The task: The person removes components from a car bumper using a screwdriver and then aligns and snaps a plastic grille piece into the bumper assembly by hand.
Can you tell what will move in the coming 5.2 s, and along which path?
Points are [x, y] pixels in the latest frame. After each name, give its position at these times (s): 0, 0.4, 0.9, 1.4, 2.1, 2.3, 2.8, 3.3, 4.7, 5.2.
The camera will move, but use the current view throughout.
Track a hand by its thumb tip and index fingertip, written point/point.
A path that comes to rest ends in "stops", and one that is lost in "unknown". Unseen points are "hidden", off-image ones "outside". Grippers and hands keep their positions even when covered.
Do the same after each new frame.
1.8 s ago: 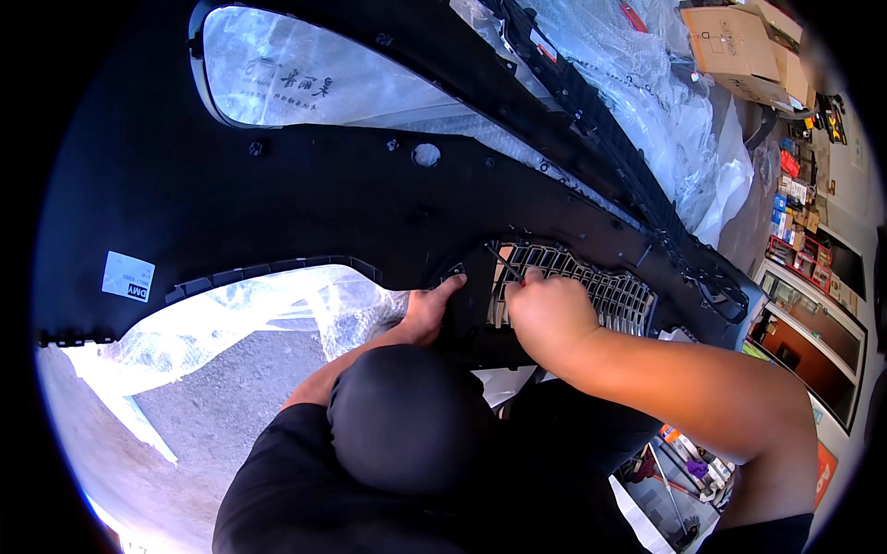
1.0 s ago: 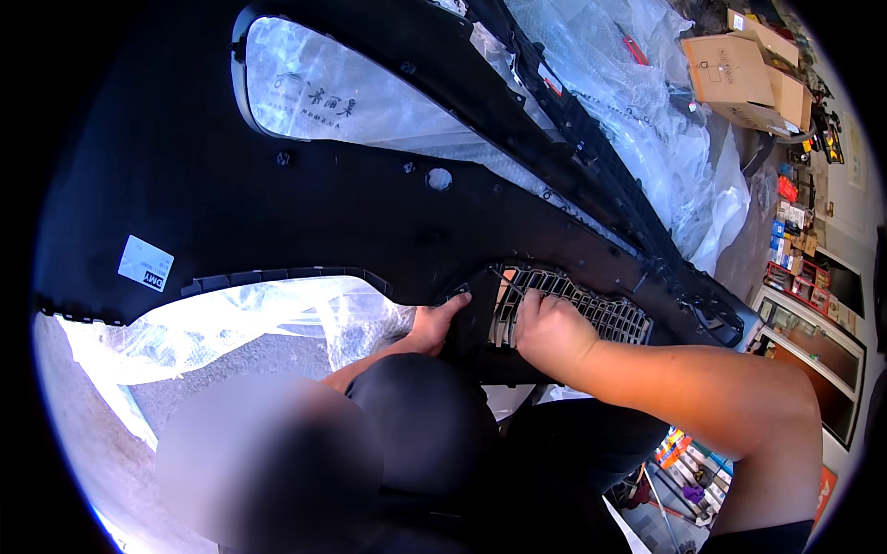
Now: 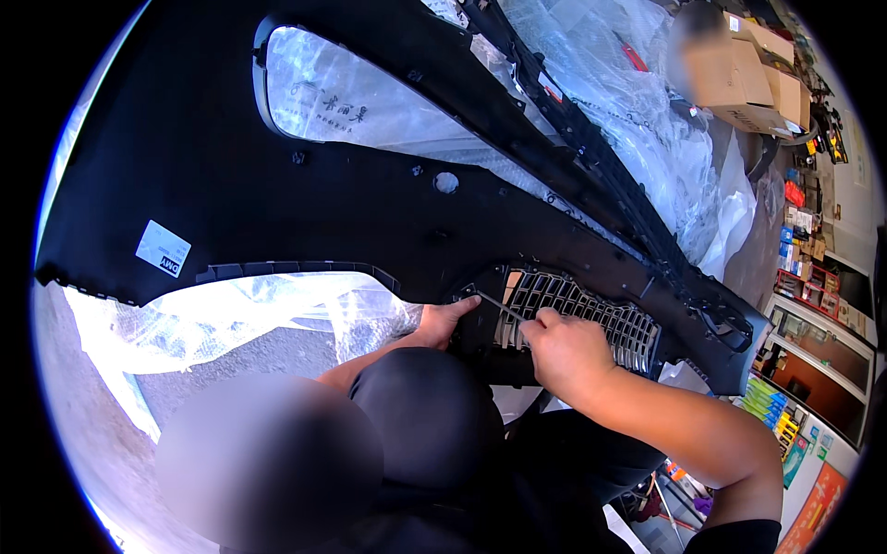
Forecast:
red-handled screwdriver: [516, 316] [516, 322] [498, 319] [497, 322] [500, 342] [566, 348] [688, 340] [693, 350] [673, 411] [680, 540]
black car bumper with chrome grille: [554, 241] [551, 239] [555, 242] [560, 251] [569, 252] [566, 259] stops
left hand: [478, 301]/[469, 291] [474, 297]/[471, 290] [473, 298]/[468, 294] [470, 299]/[465, 297] [468, 303]/[466, 301] [440, 316]/[434, 328] [485, 232]/[499, 219] [495, 250]/[515, 250] [657, 333]/[645, 322] unknown
right hand: [544, 350]/[540, 337] [539, 354]/[536, 343] [525, 353]/[527, 335] [504, 359]/[502, 349] [508, 361]/[515, 340] [582, 382]/[584, 356] [685, 357]/[684, 341] [686, 371]/[689, 357] [670, 426]/[666, 425] [679, 546]/outside

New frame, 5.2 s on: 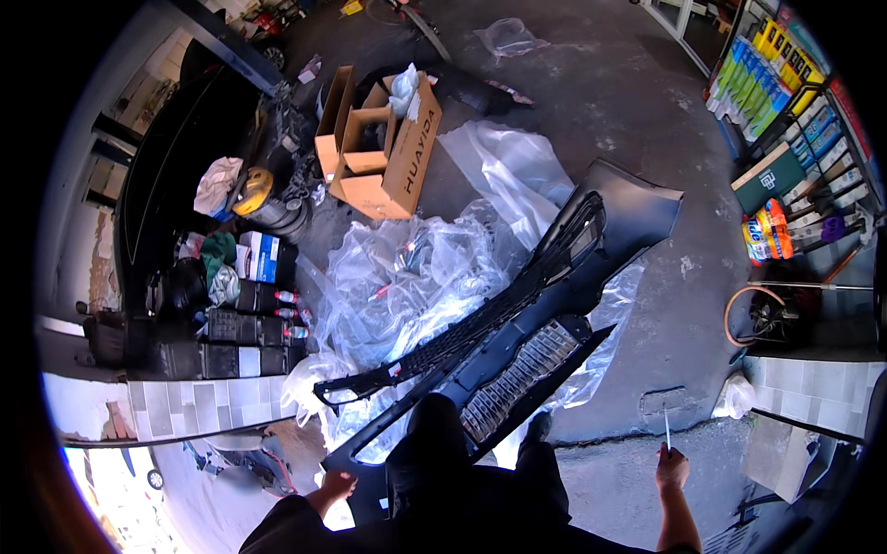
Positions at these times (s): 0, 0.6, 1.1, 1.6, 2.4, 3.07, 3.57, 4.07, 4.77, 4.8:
red-handled screwdriver: [668, 438] [516, 546] [413, 408] [382, 312] [462, 191] [467, 197] [480, 227] hidden hidden hidden
left hand: [359, 473]/[358, 481] [352, 247]/[348, 245] [387, 194]/[385, 194] [387, 293]/[398, 301] [486, 188]/[466, 201] [461, 201]/[459, 197] [477, 233]/[474, 226] [507, 266]/[499, 264] [537, 272]/[523, 273] [537, 272]/[524, 271]
right hand: [663, 446]/[660, 459] [502, 547]/[501, 546] [401, 395]/[400, 401] [372, 316]/[368, 310] [328, 355]/[327, 354] [357, 362]/[357, 362] [417, 376]/[414, 380] [427, 375]/[423, 377] stops

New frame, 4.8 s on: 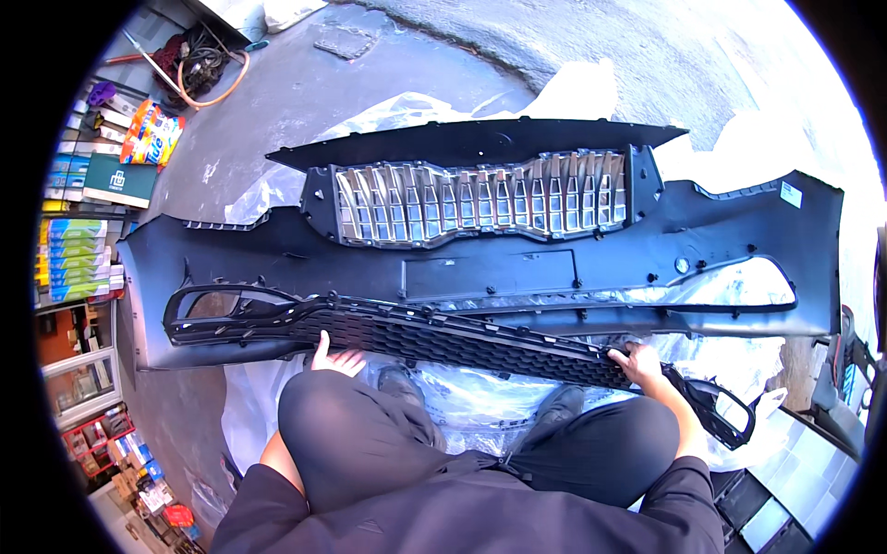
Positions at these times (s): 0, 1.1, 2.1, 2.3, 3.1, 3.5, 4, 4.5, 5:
black honeycomb lower grille: [464, 343] [500, 305] [475, 319] [496, 330] [485, 322] stops
left hand: [322, 335]/[352, 349] [289, 313]/[305, 308] [297, 329]/[308, 329] [316, 337]/[322, 334] [305, 336]/[312, 335] [316, 335]/[319, 336] [320, 332]/[321, 341] stops
right hand: [609, 353]/[625, 353] [682, 260]/[716, 273] [593, 282]/[615, 289] [618, 295]/[639, 297] [599, 283]/[621, 284] [602, 288]/[623, 291] [599, 290]/[619, 289] [499, 286]/[502, 283] [507, 290]/[508, 285]

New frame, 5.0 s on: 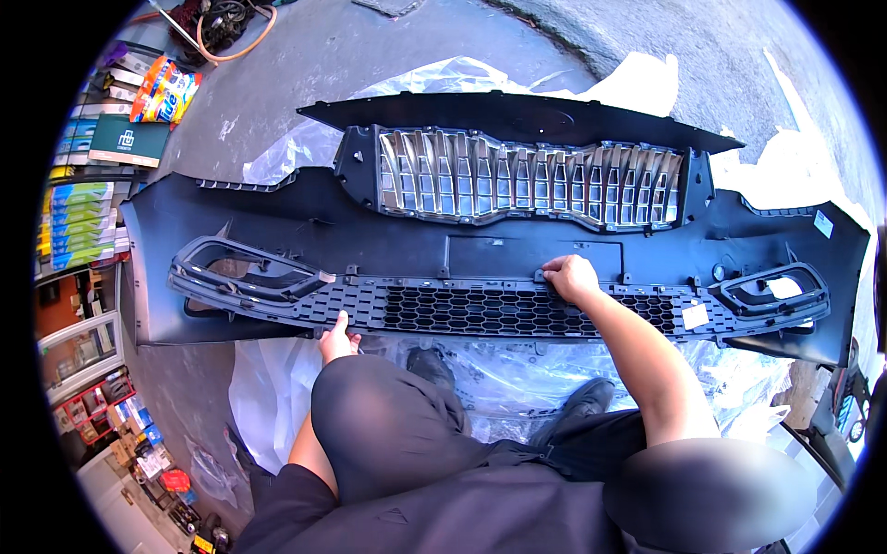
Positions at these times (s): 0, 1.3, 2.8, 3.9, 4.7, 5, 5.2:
black honeycomb lower grille: [516, 309] [519, 307] [515, 309] [509, 320] [507, 339] [510, 331] [514, 327]
left hand: [343, 311]/[341, 319] [339, 327]/[345, 341] [415, 285]/[409, 264] [402, 339]/[403, 281] [404, 341]/[419, 288] [414, 344]/[415, 283] [414, 345]/[414, 283]
right hand: [546, 275]/[547, 269] [540, 272]/[548, 271] [561, 262]/[564, 264] [507, 323]/[519, 282] [512, 349]/[512, 288] [508, 348]/[510, 286] [528, 356]/[536, 293]

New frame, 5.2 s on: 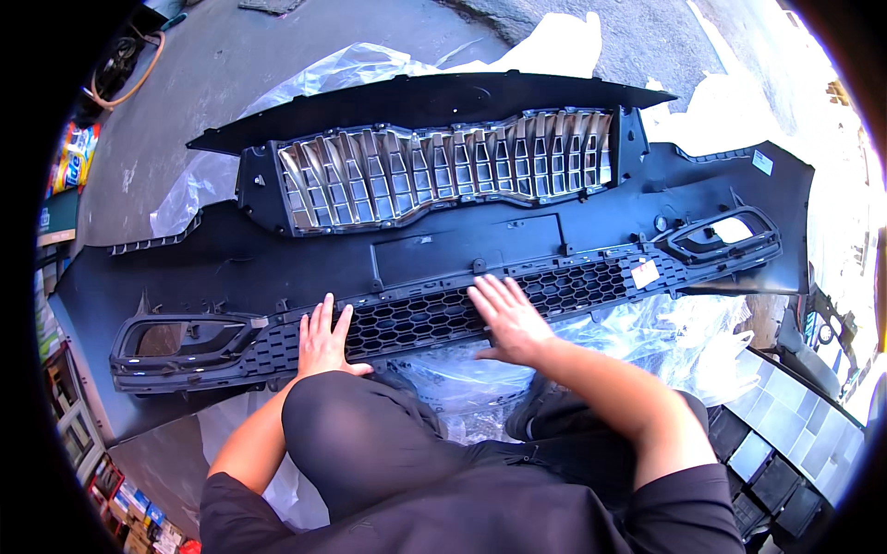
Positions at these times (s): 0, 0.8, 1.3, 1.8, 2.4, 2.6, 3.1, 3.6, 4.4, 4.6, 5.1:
red-handled screwdriver: hidden hidden hidden hidden hidden hidden [351, 419] [351, 419] [351, 404] [354, 392] [347, 441]
black honeycomb lower grille: [457, 313] [478, 300] [476, 302] [486, 288] [464, 290] [467, 286] [456, 291] stops
left hand: [365, 370]/[347, 306] [498, 351]/[504, 288] [491, 335]/[504, 282] [492, 322]/[504, 278] [493, 324]/[502, 276] [510, 325]/[507, 276] [515, 359]/[512, 350] [328, 437]/[328, 446] [360, 409]/[357, 409] [367, 405]/[363, 405] [361, 433]/[364, 431]
right hand: [484, 352]/[477, 287] [558, 315]/[536, 265] [552, 310]/[532, 267] [552, 318]/[542, 265] [557, 304]/[558, 265] [573, 275]/[575, 266] [566, 207]/[571, 199] [570, 197]/[578, 193] [570, 198]/[579, 196] [575, 194]/[580, 193] [563, 195]/[569, 195]

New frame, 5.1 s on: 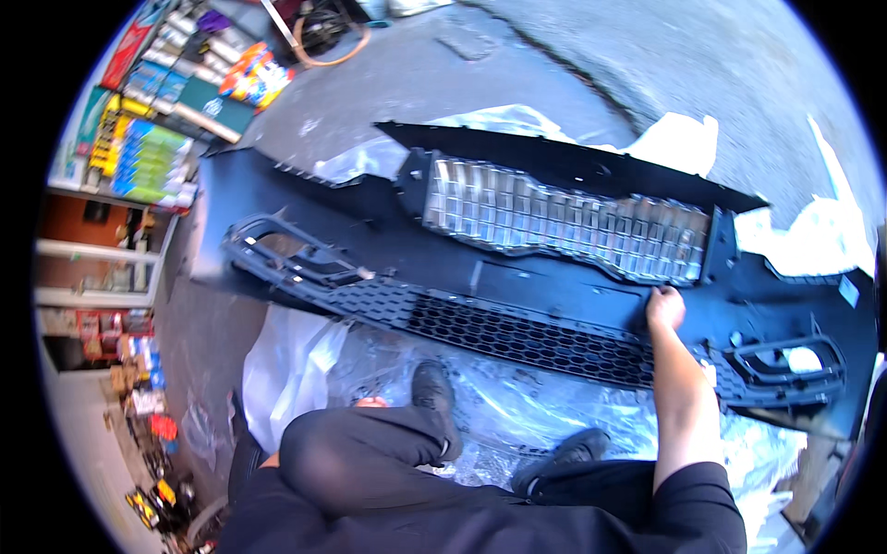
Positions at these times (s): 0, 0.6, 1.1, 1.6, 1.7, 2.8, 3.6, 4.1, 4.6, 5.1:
red-handled screwdriver: [374, 399] [433, 299] [570, 273] [570, 274] [601, 319] [601, 362] [575, 345] [576, 341] [572, 335] [556, 326]
left hand: [389, 412]/[393, 413] [477, 276]/[472, 299] [618, 250]/[617, 265] [588, 247]/[594, 256] [574, 272]/[579, 274] [578, 318]/[586, 319] [570, 324]/[576, 324] stops
right hand: [656, 288]/[662, 292] [627, 257]/[628, 264] [629, 278]/[632, 266] [589, 300]/[595, 298] [613, 338]/[618, 324] [608, 391]/[611, 368] [577, 364]/[582, 351] [575, 352]/[581, 339] [572, 348]/[579, 337] [562, 352]/[566, 342]

